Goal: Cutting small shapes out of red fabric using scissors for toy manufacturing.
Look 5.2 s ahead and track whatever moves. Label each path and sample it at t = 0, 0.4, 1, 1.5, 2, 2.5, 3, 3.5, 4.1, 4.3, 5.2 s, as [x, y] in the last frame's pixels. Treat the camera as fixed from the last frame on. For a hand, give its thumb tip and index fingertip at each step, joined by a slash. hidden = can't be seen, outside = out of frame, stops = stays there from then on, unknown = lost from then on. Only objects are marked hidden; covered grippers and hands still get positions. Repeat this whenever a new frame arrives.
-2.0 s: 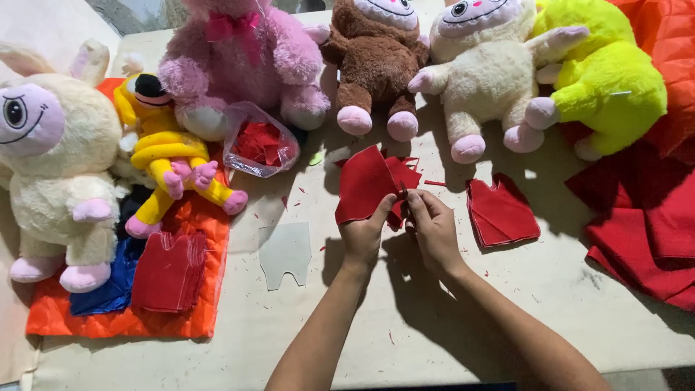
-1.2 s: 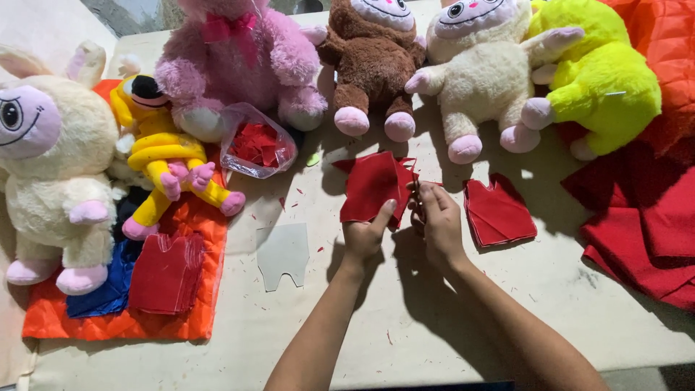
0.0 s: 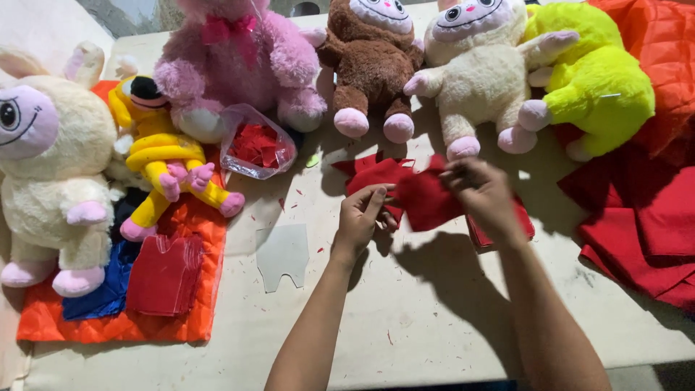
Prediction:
small vest-shaped red fabric cutout: [426, 198] [491, 214] [500, 212] stops
long jagged red fabric remnant: [377, 177] [377, 177] [377, 177] [385, 199] [383, 201] [353, 181] [384, 200] [399, 180] [385, 180] [368, 189] [382, 206]
green-handled thread snips: [462, 179] [514, 186] [540, 175] [423, 199] [423, 200] [420, 198] [418, 196] [368, 235] [383, 225] [396, 216] [456, 176]
left hand: [384, 188]/[394, 190] [389, 193]/[400, 194] [376, 188]/[378, 182] [379, 188]/[376, 189] [362, 176]/[376, 171] [312, 174]/[331, 161] [388, 207]/[381, 182] [355, 173]/[371, 171] [356, 181]/[382, 178] [332, 177]/[361, 171] [335, 200]/[337, 194]
right hand: [448, 181]/[443, 170] [500, 196]/[516, 207] [518, 174]/[527, 173] [411, 203]/[409, 180] [400, 207]/[399, 190] [392, 209]/[397, 172] [394, 207]/[399, 189] [375, 229]/[358, 204] [384, 219]/[371, 192] [438, 192]/[426, 157] [434, 182]/[444, 199]

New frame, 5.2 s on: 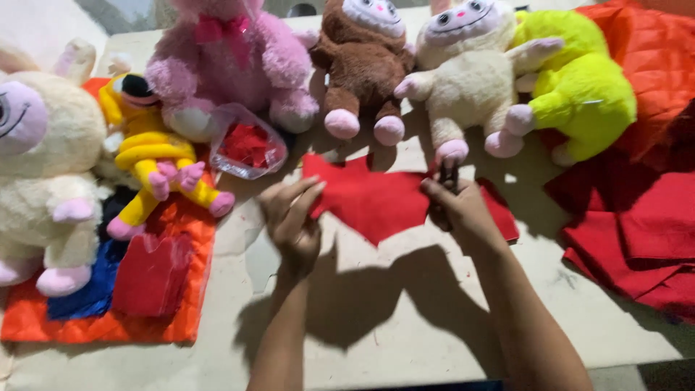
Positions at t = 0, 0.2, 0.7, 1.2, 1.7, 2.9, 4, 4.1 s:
long jagged red fabric remnant: [372, 203] [380, 228] [376, 229] [369, 231] stops
green-handled thread snips: [447, 176] [433, 200] [412, 198] [418, 173] [421, 181] stops
yellow-green tailor's chalk: [308, 157] [308, 157] [308, 157] [308, 157] [308, 157] [393, 202] [393, 205] [385, 206]
left hand: [327, 196]/[328, 191] [324, 245]/[337, 233] [386, 247]/[365, 194] [351, 222]/[335, 188] [373, 243]/[361, 196] [394, 241]/[388, 201] [367, 208]/[364, 184] [365, 205]/[365, 183]
right hand: [425, 181]/[435, 198] [425, 212]/[422, 205] [406, 213]/[415, 184] [416, 187]/[425, 157] [369, 169]/[362, 157] [394, 207]/[391, 199] [396, 198]/[397, 191] [385, 199]/[386, 193]

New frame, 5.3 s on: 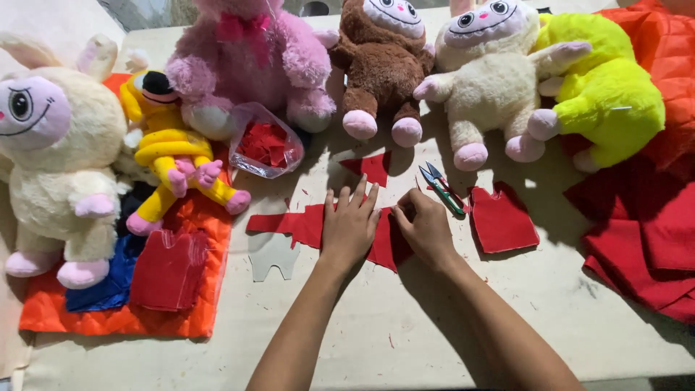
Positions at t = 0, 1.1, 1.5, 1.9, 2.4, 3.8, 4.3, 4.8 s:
yellow-green tailor's chalk: [393, 212] [394, 216] [411, 200] [404, 205] [397, 211] [393, 215] [398, 212] [411, 213]
left hand: [379, 210]/[378, 188] [374, 209]/[375, 186] [389, 220]/[385, 194] [405, 242]/[387, 193] [401, 242]/[387, 194] [398, 241]/[388, 194] [401, 240]/[388, 193] [405, 241]/[387, 194]
right hand: [395, 207]/[398, 206] [394, 211]/[397, 212] [412, 197]/[413, 196] [405, 200]/[408, 199] [400, 204]/[400, 201] [393, 213]/[394, 209] [398, 208]/[400, 207] [412, 208]/[414, 208]

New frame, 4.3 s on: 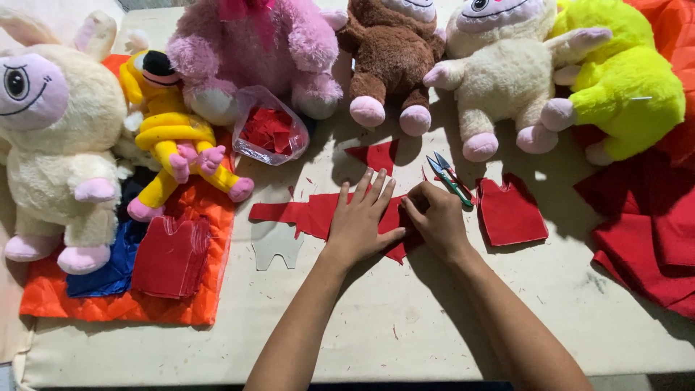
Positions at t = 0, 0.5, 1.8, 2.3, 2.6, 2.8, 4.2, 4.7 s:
right hand: [404, 199]/[406, 197] [418, 198]/[420, 199] [400, 195]/[401, 193] [403, 189]/[405, 190] [410, 183]/[412, 184] [404, 185]/[405, 185] [414, 191]/[414, 190] [406, 195]/[407, 194]

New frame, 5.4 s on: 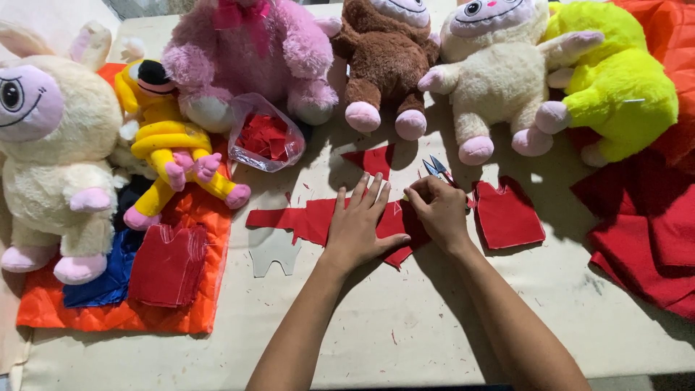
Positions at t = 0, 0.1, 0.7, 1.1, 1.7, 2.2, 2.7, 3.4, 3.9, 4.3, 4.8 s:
yellow-green tailor's chalk: [407, 197] [406, 197] [406, 202] [421, 195] [409, 205] [411, 199] [415, 196] [412, 203] [424, 195] [420, 198] [414, 207]
right hand: [409, 189]/[410, 189] [409, 189]/[409, 189] [408, 195]/[408, 194] [424, 191]/[422, 189] [409, 200]/[410, 197] [414, 191]/[414, 191] [418, 188]/[418, 187] [414, 196]/[413, 193] [425, 190]/[424, 187] [420, 192]/[421, 188] [413, 201]/[411, 199]

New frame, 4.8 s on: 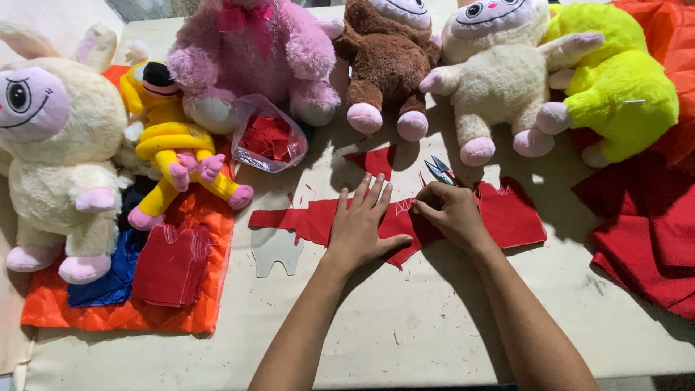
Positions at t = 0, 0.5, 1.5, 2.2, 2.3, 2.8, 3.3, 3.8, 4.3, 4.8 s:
yellow-green tailor's chalk: [416, 207] [415, 203] [438, 174] [405, 217] [405, 215] [405, 211] [438, 171] [404, 195] [413, 191] [402, 196]
left hand: [413, 241]/[391, 188] [412, 241]/[390, 188] [395, 256]/[376, 185] [394, 256]/[377, 186] [394, 255]/[377, 186] [396, 256]/[377, 186] [397, 254]/[377, 185] [407, 230]/[372, 183] [407, 231]/[370, 182] [407, 232]/[365, 182]
right hand: [415, 201]/[413, 200] [417, 196]/[414, 193] [444, 177]/[441, 161] [408, 213]/[403, 204] [408, 211]/[402, 202] [406, 207]/[402, 199] [448, 175]/[447, 166] [409, 198]/[408, 189] [418, 190]/[416, 186] [406, 197]/[406, 187]

